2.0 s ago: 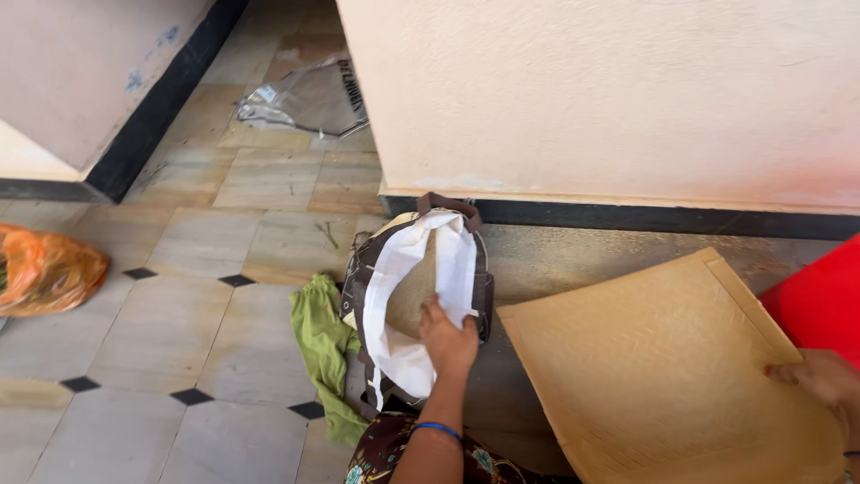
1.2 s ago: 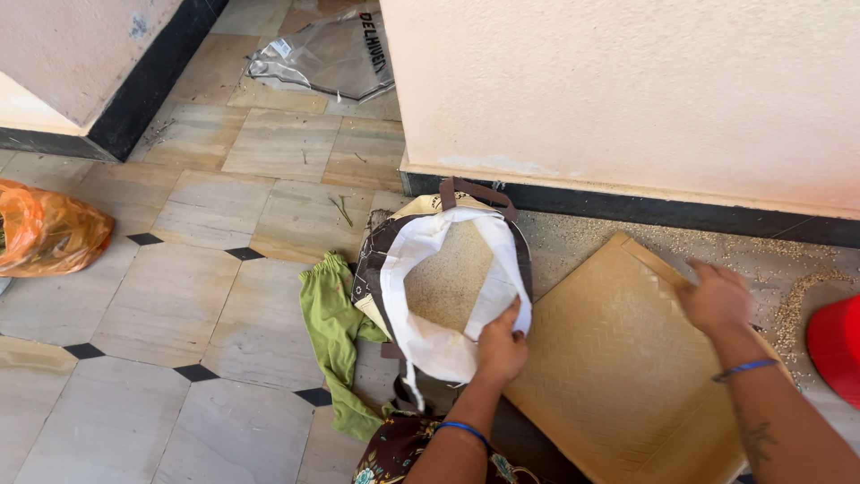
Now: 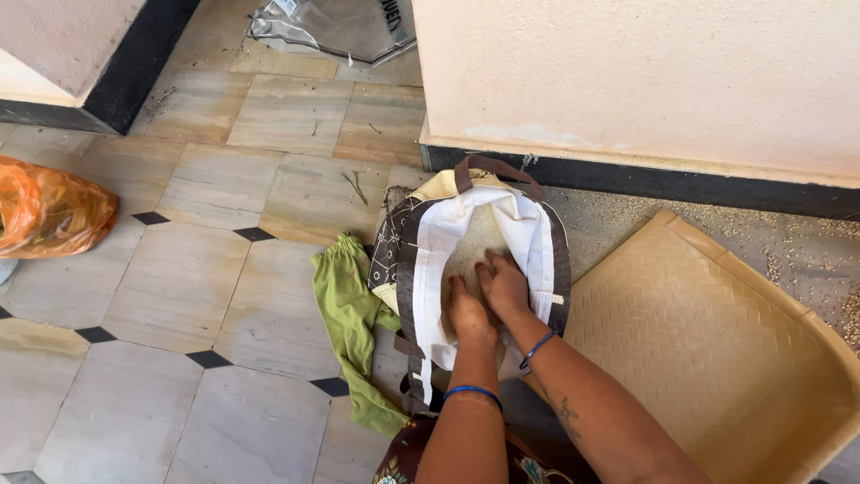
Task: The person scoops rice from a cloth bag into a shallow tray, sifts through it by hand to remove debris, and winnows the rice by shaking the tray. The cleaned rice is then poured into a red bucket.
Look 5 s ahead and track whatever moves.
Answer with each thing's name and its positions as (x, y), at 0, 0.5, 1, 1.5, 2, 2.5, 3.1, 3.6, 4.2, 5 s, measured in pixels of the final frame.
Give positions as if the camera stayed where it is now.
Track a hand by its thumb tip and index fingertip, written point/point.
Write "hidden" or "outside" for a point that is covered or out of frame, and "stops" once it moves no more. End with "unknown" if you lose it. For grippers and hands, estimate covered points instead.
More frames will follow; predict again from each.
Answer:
heap of white rice: hidden (488, 284) (494, 277) (524, 296) (681, 370) (657, 373) stops
left hand: (451, 280)/(455, 277) (461, 275)/(471, 268) (457, 267)/(475, 252) (484, 275)/(502, 263) (641, 330)/(665, 341) (685, 363)/(671, 367) (478, 267)/(486, 260) (484, 272)/(481, 277) (477, 259)/(476, 255) (489, 253)/(492, 245)
right hand: (480, 266)/(489, 254) (506, 260)/(491, 260) (521, 247)/(501, 247) (558, 257)/(536, 257) (709, 349)/(692, 336) (709, 369)/(699, 354) (528, 249)/(513, 237) (489, 239)/(488, 227) (512, 247)/(495, 245) (537, 234)/(512, 234)

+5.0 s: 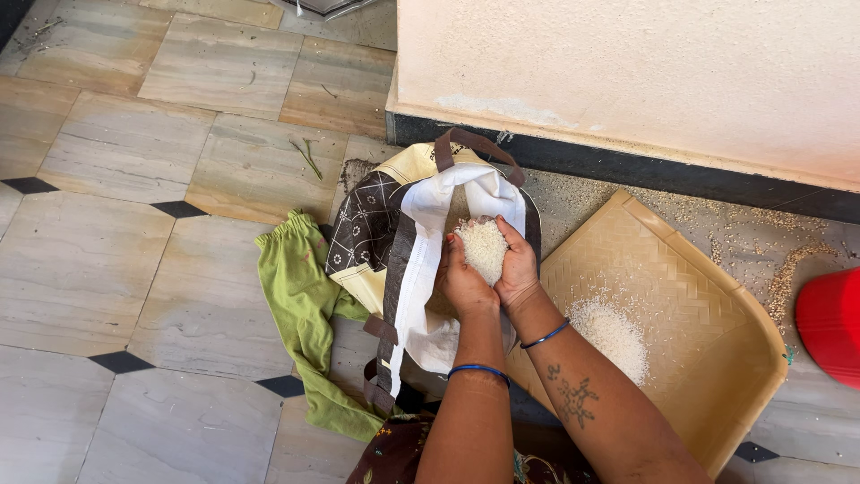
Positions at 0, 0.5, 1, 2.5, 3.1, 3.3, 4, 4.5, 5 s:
tan woven winnowing tray: (648, 329) (648, 329) (648, 329) (648, 329) (648, 329) (648, 329) (648, 329) (644, 348) (686, 350)
heap of white rice: (605, 343) (605, 343) (605, 343) (605, 343) (605, 343) (605, 343) (605, 343) (594, 356) (624, 354)
left hand: (453, 239)/(456, 231) (481, 237)/(491, 223) (603, 310)/(603, 311) (621, 302)/(629, 292) (629, 301)/(651, 307) (738, 378)/(712, 300) (837, 412)/(765, 353) (631, 297)/(578, 263) (612, 337)/(592, 314)
right hand: (501, 220)/(477, 220) (538, 222)/(519, 223) (623, 316)/(604, 312) (628, 340)/(611, 306) (665, 382)/(658, 328) (700, 337)/(633, 325) (832, 389)/(784, 305) (721, 338)/(759, 309) (768, 363)/(776, 358)

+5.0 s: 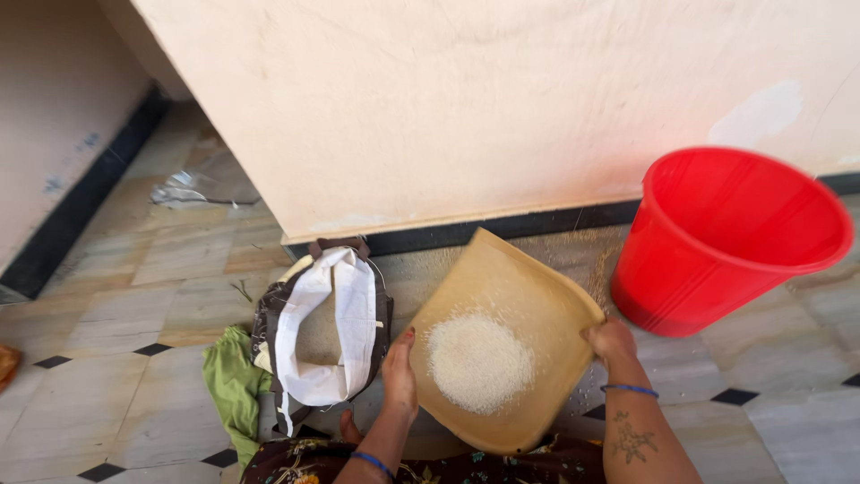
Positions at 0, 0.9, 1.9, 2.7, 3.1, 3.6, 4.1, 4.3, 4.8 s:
tan woven winnowing tray: (500, 339) (487, 299) (429, 304) (430, 329) (450, 303) (435, 304) (448, 331) (448, 343) (444, 341)
heap of white rice: (477, 362) (456, 307) (443, 325) (462, 359) (462, 334) (451, 305) (443, 351) (446, 362) (446, 348)
left hand: (408, 339)/(412, 332) (374, 383)/(344, 365) (366, 338)/(315, 337) (350, 339)/(368, 345) (342, 323)/(363, 343) (328, 339)/(352, 341) (349, 336)/(365, 343) (354, 342)/(373, 354) (346, 336)/(362, 353)
right hand: (582, 332)/(596, 326) (575, 329)/(578, 329) (508, 348)/(516, 341) (524, 302)/(518, 306) (561, 292)/(550, 293) (557, 285)/(535, 289) (548, 298)/(532, 314) stops

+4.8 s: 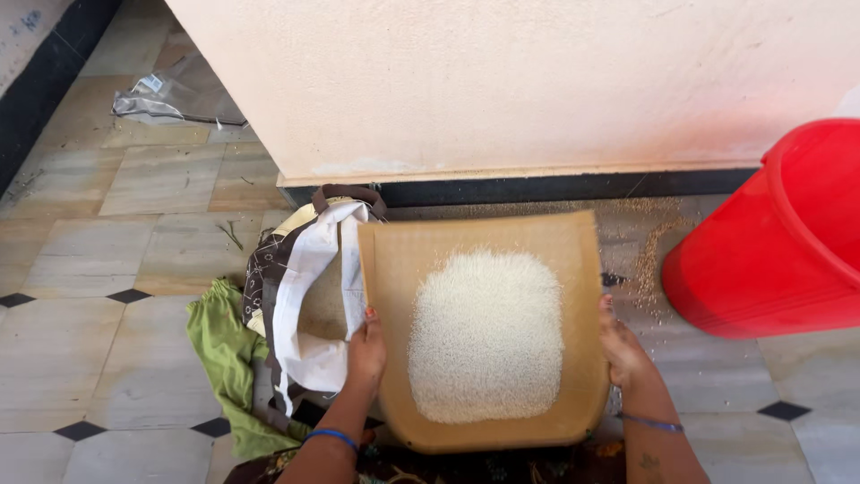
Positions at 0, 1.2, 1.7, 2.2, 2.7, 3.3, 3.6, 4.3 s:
tan woven winnowing tray: (484, 329) (486, 321) (501, 299) (499, 294) (502, 282) (491, 335) (506, 271) (497, 328)
heap of white rice: (485, 337) (486, 331) (492, 292) (498, 281) (506, 267) (482, 348) (493, 272) (492, 338)
left hand: (370, 312)/(383, 327) (377, 306)/(399, 323) (374, 302)/(382, 317) (368, 300)/(381, 305) (365, 296)/(375, 301) (381, 301)/(385, 314) (362, 287)/(373, 301) (383, 300)/(385, 303)
right hand: (613, 303)/(586, 313) (616, 296)/(601, 301) (628, 288)/(595, 287) (626, 281)/(592, 285) (631, 280)/(601, 278) (604, 287)/(580, 298) (643, 270)/(608, 263) (615, 290)/(585, 296)

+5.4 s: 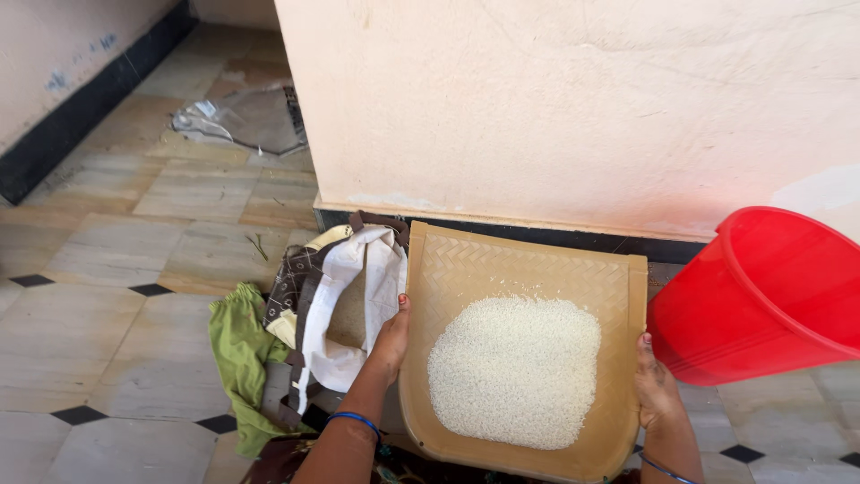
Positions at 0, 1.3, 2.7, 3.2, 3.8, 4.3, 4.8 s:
tan woven winnowing tray: (521, 352) outside outside outside outside outside (479, 470)
heap of white rice: (515, 371) outside outside outside outside outside outside
left hand: (402, 297)/(417, 314) (389, 376)/(378, 351) (366, 393)/(367, 368) (370, 387)/(370, 364) (370, 385)/(369, 357) (370, 385)/(371, 354) (366, 372)/(365, 344)
right hand: (647, 328)/(624, 348) outside/(668, 464) (526, 424)/(508, 386) (532, 387)/(520, 352) (479, 416)/(457, 405) (469, 381)/(459, 388) (508, 393)/(488, 362)

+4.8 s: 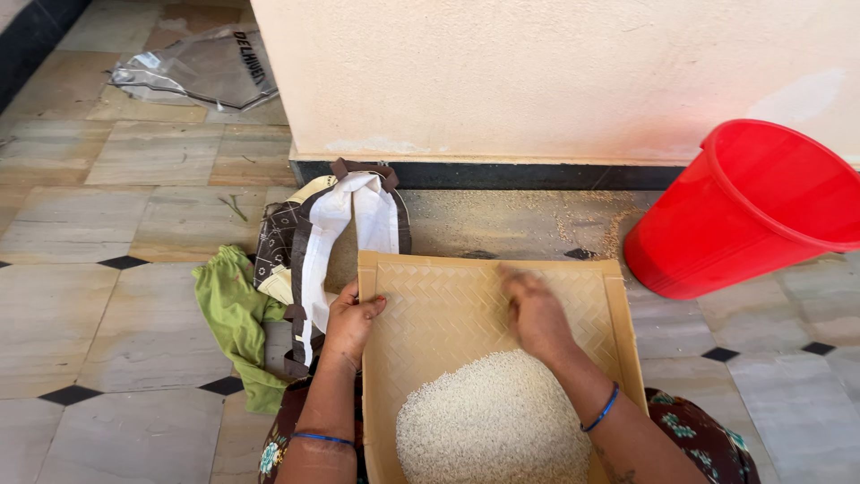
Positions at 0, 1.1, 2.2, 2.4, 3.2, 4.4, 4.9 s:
heap of white rice: (492, 422) (500, 410) (496, 415) (496, 415) (497, 408) (483, 405) (499, 401)
right hand: (518, 303)/(497, 278) (557, 294)/(524, 295) (548, 306)/(518, 286) (534, 313)/(506, 302) (531, 289)/(513, 256) (479, 306)/(447, 285) (528, 306)/(496, 285)

